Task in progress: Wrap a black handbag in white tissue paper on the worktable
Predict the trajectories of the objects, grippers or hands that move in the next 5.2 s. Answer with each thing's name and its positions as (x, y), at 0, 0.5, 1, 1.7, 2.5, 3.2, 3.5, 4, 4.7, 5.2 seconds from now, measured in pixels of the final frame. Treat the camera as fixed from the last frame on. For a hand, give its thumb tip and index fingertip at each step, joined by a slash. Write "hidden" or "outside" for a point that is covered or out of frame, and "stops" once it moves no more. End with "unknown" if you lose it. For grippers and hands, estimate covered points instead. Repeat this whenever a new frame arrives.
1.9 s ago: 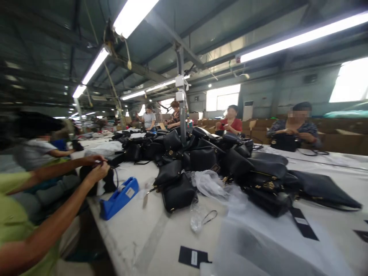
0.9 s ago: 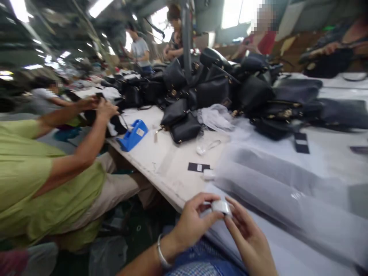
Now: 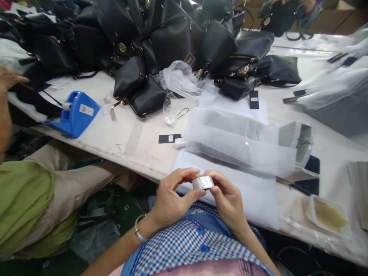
small roll of clear tape: (203, 182) (207, 177) (226, 194) (228, 202) (226, 203) (224, 207) (224, 208) (226, 207) (228, 207) (225, 206)
left hand: (203, 191)/(197, 172) (207, 185)/(203, 164) (225, 204)/(228, 187) (224, 204)/(226, 195) (225, 208)/(219, 195) (222, 210)/(217, 198) (222, 208)/(219, 200) (223, 209)/(220, 197) (224, 206)/(226, 197) (219, 210)/(221, 199)
right hand: (210, 186)/(204, 178) (217, 174)/(210, 168) (230, 179)/(217, 181) (231, 183)/(215, 188) (229, 184)/(214, 191) (226, 186)/(211, 194) (226, 187)/(211, 196) (225, 184)/(217, 199) (228, 185)/(219, 197) (225, 184)/(213, 194)

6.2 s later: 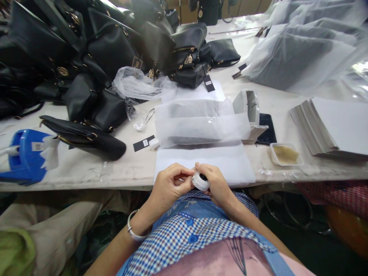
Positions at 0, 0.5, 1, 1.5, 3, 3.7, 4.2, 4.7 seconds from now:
small roll of clear tape: (201, 181) (198, 183) (197, 183) (197, 183) (201, 180) (207, 173) (209, 173) (221, 165)
left hand: (195, 179)/(194, 175) (197, 190)/(191, 178) (194, 190)/(190, 177) (192, 190)/(190, 177) (196, 186)/(193, 175) (197, 178)/(195, 159) (194, 168)/(196, 147) (216, 161)/(219, 145)
right hand: (196, 163)/(192, 177) (192, 166)/(191, 180) (190, 166)/(189, 180) (191, 166)/(189, 179) (194, 163)/(191, 176) (210, 157)/(200, 166) (215, 155)/(201, 163) (223, 148)/(212, 152)

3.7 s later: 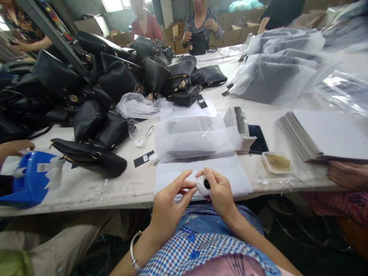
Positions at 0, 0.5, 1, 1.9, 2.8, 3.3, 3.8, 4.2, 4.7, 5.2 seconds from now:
small roll of clear tape: (204, 185) (205, 184) (215, 177) (258, 123) (241, 121) stops
handbag wrapped in white tissue: (196, 137) (196, 137) (196, 137) (196, 137) (196, 137) (196, 137) (196, 137) (188, 138) stops
left hand: (194, 190)/(191, 172) (190, 180)/(191, 160) (210, 173)/(211, 157) (228, 145)/(237, 137) unknown
right hand: (205, 169)/(197, 178) (208, 167)/(198, 175) (216, 160)/(207, 164) (256, 126)/(258, 114) (242, 123)/(240, 110) unknown

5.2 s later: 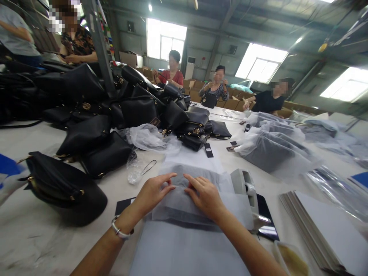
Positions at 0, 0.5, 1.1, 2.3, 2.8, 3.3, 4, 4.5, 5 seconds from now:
left hand: (174, 185)/(177, 174) (179, 194)/(185, 188) (182, 199)/(184, 189) stops
right hand: (186, 190)/(183, 176) (185, 186)/(182, 175) (264, 195)/(261, 189) (276, 220)/(270, 218) (275, 237)/(270, 231) (272, 222)/(264, 225) (268, 226)/(268, 233) outside outside

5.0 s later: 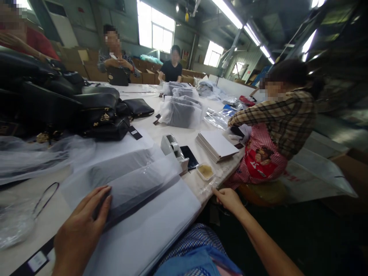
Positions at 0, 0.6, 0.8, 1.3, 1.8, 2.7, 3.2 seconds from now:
handbag wrapped in white tissue: (125, 181) (124, 176) (124, 173) (123, 174) (123, 181) (107, 188) (113, 184)
left hand: (109, 196)/(109, 185) (108, 197)/(108, 185) (109, 198)/(109, 185) (109, 198)/(109, 185) (107, 197)/(108, 185) (95, 196)/(85, 178) (94, 198)/(87, 180)
right hand: (211, 186)/(218, 201) (182, 150)/(180, 155) (181, 153)/(180, 156) (191, 158)/(189, 160) (189, 164)/(190, 167) (108, 186)/(117, 180) (111, 183)/(112, 165)

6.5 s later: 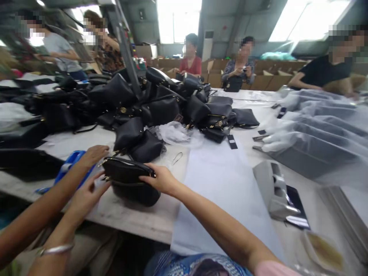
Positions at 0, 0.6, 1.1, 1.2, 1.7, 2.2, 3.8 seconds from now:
black handbag with wrapped zipper pull: (132, 181) (253, 152) (326, 182) (326, 186) (330, 200) (328, 205) (228, 185)
left hand: (113, 179)/(107, 171) (194, 189)/(192, 169) (217, 256)/(235, 238) (216, 255)/(234, 238) (218, 244)/(233, 240) (224, 248)/(236, 242) unknown
right hand: (141, 179)/(141, 167) (277, 180)/(284, 170) (367, 245)/outside outside outside outside (265, 202)/(262, 191)

